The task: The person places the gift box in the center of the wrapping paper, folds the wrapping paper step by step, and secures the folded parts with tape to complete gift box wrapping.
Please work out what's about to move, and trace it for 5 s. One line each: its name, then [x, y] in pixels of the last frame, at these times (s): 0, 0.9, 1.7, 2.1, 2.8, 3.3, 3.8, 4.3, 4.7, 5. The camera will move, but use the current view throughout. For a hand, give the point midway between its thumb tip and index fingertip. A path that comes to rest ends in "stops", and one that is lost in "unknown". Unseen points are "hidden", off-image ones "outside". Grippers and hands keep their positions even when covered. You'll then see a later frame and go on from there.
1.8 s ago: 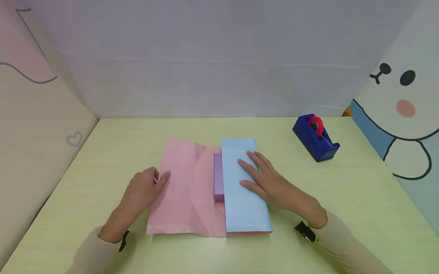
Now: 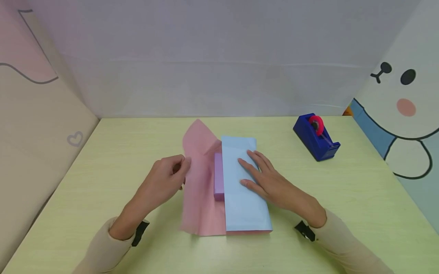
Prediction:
blue and pink wrapping paper: [224, 183] [235, 184] [237, 183] stops
left hand: [186, 170] [213, 167] [229, 166] [237, 166] [243, 169] [243, 171] [233, 167] [220, 162] [220, 158] [224, 159]

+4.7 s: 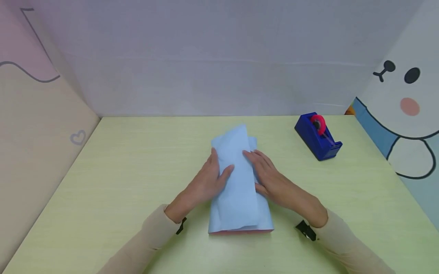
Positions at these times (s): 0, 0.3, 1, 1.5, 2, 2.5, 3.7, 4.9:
left hand: [221, 157] [225, 158] [229, 163] [231, 163] [234, 166] [237, 176] [238, 186] [238, 185]
right hand: [246, 168] [247, 168] [250, 166] [251, 168] [250, 170] [250, 172] [254, 172] [286, 153]

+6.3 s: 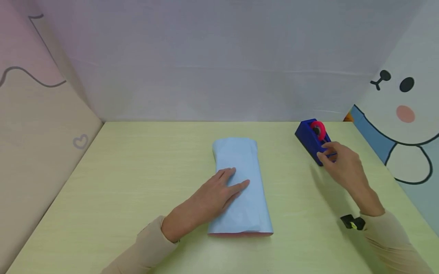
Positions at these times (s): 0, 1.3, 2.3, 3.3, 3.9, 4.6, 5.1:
piece of clear tape: hidden [331, 146] [336, 150] [337, 154] [338, 155] [337, 155] [335, 157]
right hand: [320, 151] [331, 147] [334, 148] [337, 153] [335, 154] [333, 155] [333, 157]

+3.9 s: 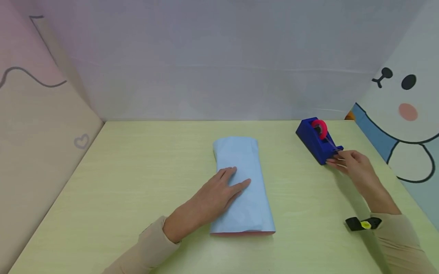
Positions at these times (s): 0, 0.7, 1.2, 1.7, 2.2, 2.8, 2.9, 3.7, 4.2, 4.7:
piece of clear tape: [339, 154] [338, 154] [336, 155] [326, 159] [314, 161] [298, 163] [295, 163] [277, 164] [263, 167] [256, 172]
right hand: [336, 153] [334, 154] [334, 156] [325, 160] [314, 162] [298, 164] [296, 164] [276, 167] [264, 170] [256, 175]

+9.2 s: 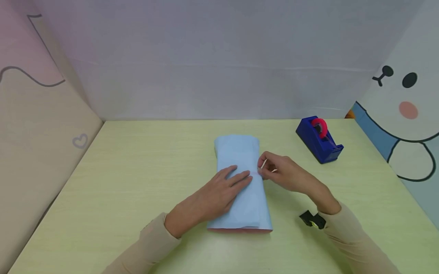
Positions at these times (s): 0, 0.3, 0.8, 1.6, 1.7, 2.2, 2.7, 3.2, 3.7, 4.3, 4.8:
left hand: [242, 186] [243, 186] [244, 185] [244, 185] [244, 185] [244, 185] [244, 185] [242, 183] [234, 183] [229, 188] [228, 187]
right hand: [260, 170] [258, 168] [254, 166] [255, 170] [255, 170] [258, 172] [261, 176] [261, 172] [257, 176] [251, 185] [251, 184]

